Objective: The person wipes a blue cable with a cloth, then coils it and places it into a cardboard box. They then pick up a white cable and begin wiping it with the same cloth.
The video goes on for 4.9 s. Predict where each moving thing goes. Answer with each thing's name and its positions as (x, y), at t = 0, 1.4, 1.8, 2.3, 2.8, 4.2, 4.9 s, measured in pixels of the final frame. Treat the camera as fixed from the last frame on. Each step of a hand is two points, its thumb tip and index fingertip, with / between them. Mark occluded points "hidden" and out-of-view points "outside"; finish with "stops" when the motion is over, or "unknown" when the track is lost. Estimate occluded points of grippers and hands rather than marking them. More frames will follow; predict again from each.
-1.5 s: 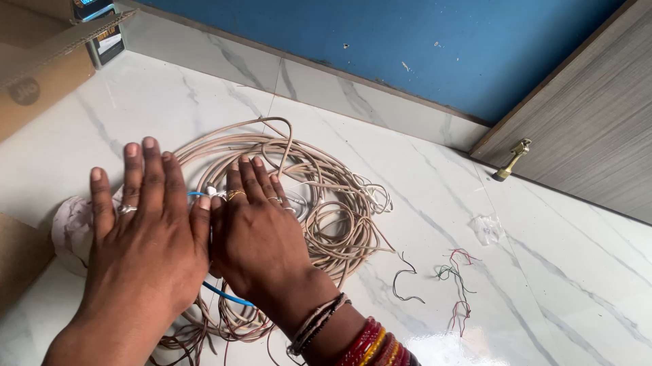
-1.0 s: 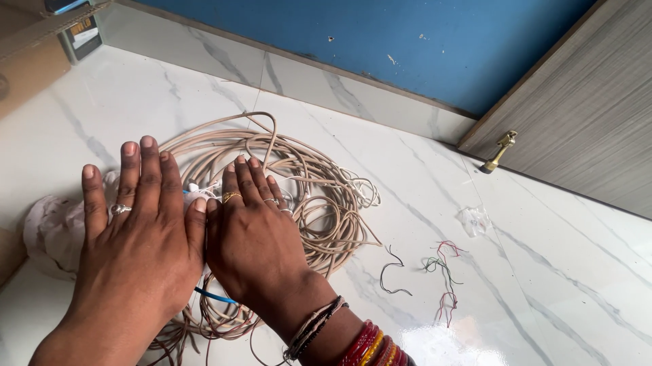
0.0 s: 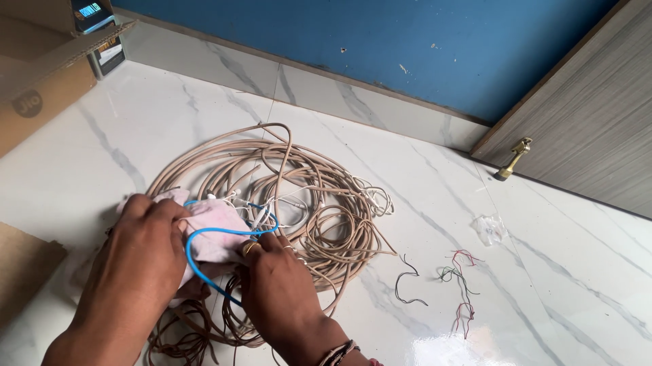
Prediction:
blue USB cable: (191, 249) (205, 189) (183, 210) (216, 181) (204, 235) (202, 157) (173, 138)
pale pink cloth: (199, 232) (213, 249) (179, 233) (225, 239) (185, 227) (208, 232) (188, 231)
left hand: (179, 225)/(177, 212) (217, 204)/(241, 203) (149, 182)/(179, 185) (226, 212)/(234, 215) (165, 197)/(182, 186) (208, 203)/(214, 205) (184, 179)/(209, 186)
right hand: (243, 273)/(237, 253) (234, 244)/(239, 222) (227, 263)/(250, 271) (240, 238)/(258, 270) (216, 271)/(233, 296) (234, 241)/(237, 220) (215, 251)/(219, 229)

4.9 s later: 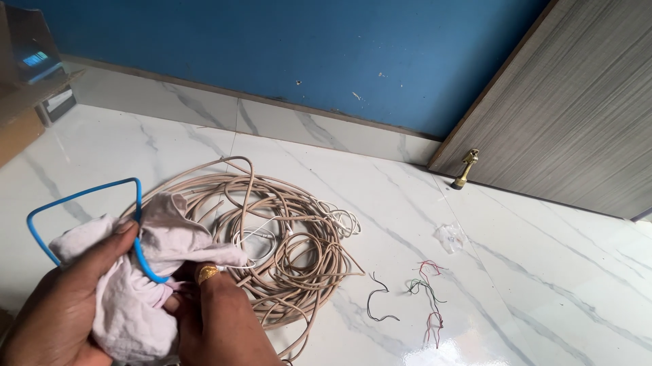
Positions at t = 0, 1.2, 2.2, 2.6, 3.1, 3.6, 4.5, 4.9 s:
blue USB cable: (117, 185) (241, 170) (214, 217) (162, 186) (115, 192) (133, 242) (157, 221) (172, 210)
pale pink cloth: (141, 280) (182, 288) (222, 308) (157, 300) (144, 299) (175, 300) (163, 303) (179, 283)
left hand: (135, 224)/(165, 227) (150, 277)/(150, 267) (237, 303)/(236, 279) (151, 241)/(170, 241) (92, 220)/(131, 227) (172, 246)/(179, 243) (151, 236)/(175, 243) (186, 256)/(198, 249)
right hand: (172, 296)/(176, 272) (259, 211)/(254, 188) (214, 209)/(211, 189) (183, 281)/(197, 268) (229, 299)/(225, 287) (219, 293)/(201, 257) (201, 279)/(203, 266) (201, 274)/(209, 254)

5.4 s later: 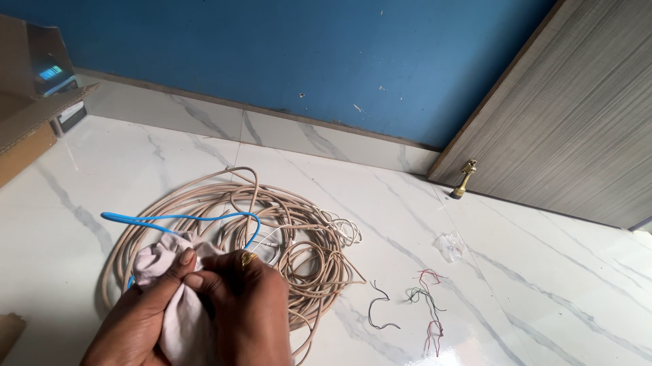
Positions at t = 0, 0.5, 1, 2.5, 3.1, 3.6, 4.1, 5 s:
blue USB cable: (175, 217) (171, 214) (182, 205) (184, 218) (165, 225) (156, 209) (181, 187) (188, 184)
pale pink cloth: (181, 295) (180, 302) (168, 293) (181, 289) (166, 293) (207, 312) (234, 291) (228, 308)
left hand: (186, 251)/(204, 255) (181, 263)/(194, 269) (175, 256)/(188, 257) (173, 254)/(202, 263) (160, 256)/(178, 257) (197, 238)/(203, 228) (229, 191)/(238, 199) (210, 193)/(230, 208)
right hand: (191, 276)/(202, 270) (198, 280)/(206, 277) (185, 290)/(199, 282) (184, 291)/(196, 285) (173, 291)/(182, 282) (215, 257)/(214, 251) (247, 220)/(239, 228) (236, 245)/(230, 254)

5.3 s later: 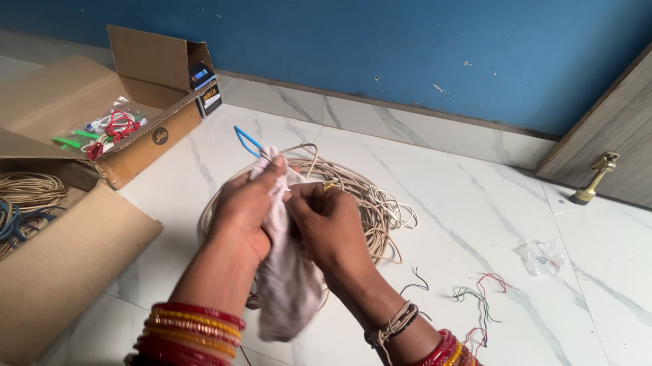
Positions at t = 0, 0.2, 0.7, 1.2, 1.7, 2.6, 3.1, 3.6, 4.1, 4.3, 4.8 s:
blue USB cable: (252, 145) (248, 152) (249, 157) (247, 155) (249, 153) hidden hidden hidden (271, 195) (248, 181) (252, 167)
pale pink cloth: (285, 254) (287, 255) (273, 266) (283, 258) (283, 260) (265, 253) (270, 249) (267, 250) (265, 256) (285, 265) (280, 257)
left hand: (280, 158)/(291, 166) (282, 176)/(288, 177) (274, 176)/(280, 182) (274, 169)/(282, 176) (275, 170)/(286, 179) (263, 163)/(270, 165) (258, 162)/(268, 166) (264, 162)/(271, 165) (259, 166)/(271, 169) (268, 179)/(284, 190) (278, 169)/(285, 177)
right hand: (289, 196)/(286, 205) (290, 203)/(284, 207) (282, 205)/(278, 220) (288, 203)/(281, 217) (285, 203)/(278, 218) (280, 208)/(274, 221) (278, 206)/(272, 216) (280, 201)/(274, 212) (278, 202)/(273, 221) (291, 194)/(284, 205) (295, 192)/(287, 214)

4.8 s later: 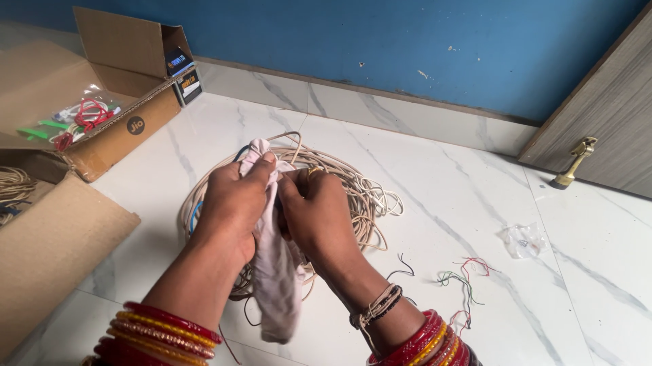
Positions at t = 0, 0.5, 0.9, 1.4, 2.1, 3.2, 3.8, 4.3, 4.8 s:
blue USB cable: (241, 156) (236, 159) (248, 175) (264, 162) (273, 162) (265, 145) (278, 162) (264, 165) (274, 164)
pale pink cloth: (273, 244) (277, 248) (258, 231) (257, 236) (273, 239) (245, 206) (258, 220) (246, 217) (251, 224)
left hand: (269, 157)/(277, 166) (271, 159)/(279, 163) (227, 138)/(240, 149) (250, 135)/(262, 148) (264, 149)/(271, 158) (241, 128)/(251, 135) (265, 158)/(269, 166) (246, 133)/(247, 137) (268, 140)/(260, 139)
right hand: (283, 178)/(276, 201) (282, 175)/(278, 202) (258, 191)/(260, 215) (270, 166)/(275, 199) (274, 176)/(277, 192) (257, 175)/(262, 194) (272, 181)/(274, 189) (262, 184)/(266, 197) (270, 185)/(275, 182)

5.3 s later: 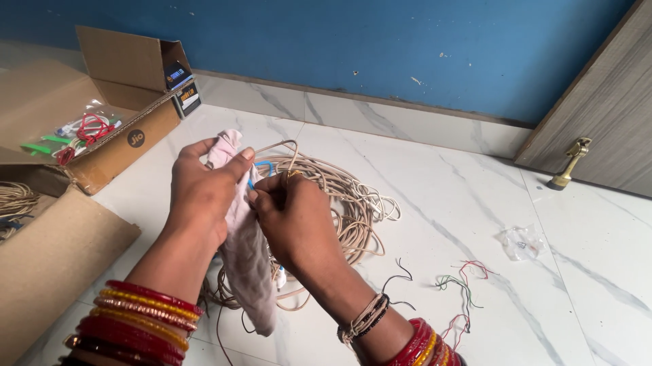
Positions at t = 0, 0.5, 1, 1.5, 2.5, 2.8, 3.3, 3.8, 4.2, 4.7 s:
blue USB cable: (255, 178) (271, 155) (277, 192) (286, 195) (263, 169) (278, 190) (279, 194) (266, 192) (276, 202) (269, 208)
pale pink cloth: (244, 232) (278, 239) (270, 234) (282, 232) (288, 256) (271, 226) (271, 228) (258, 222) (272, 235) (267, 242)
left hand: (251, 154)/(221, 144) (274, 162)/(274, 159) (267, 160)/(254, 154) (274, 171)/(253, 162) (288, 189)/(272, 178) (277, 165)/(267, 155) (273, 173)/(269, 164) (255, 162)/(253, 156) (265, 175)/(260, 171) (261, 181)/(216, 171)
right hand: (258, 196)/(264, 198) (286, 173)/(278, 175) (280, 211)/(277, 189) (296, 213)/(293, 219) (296, 207)/(292, 231) (288, 215)/(281, 226) (287, 214)/(280, 231) (277, 216)/(273, 235) (284, 214)/(285, 218) (280, 222)/(275, 220)

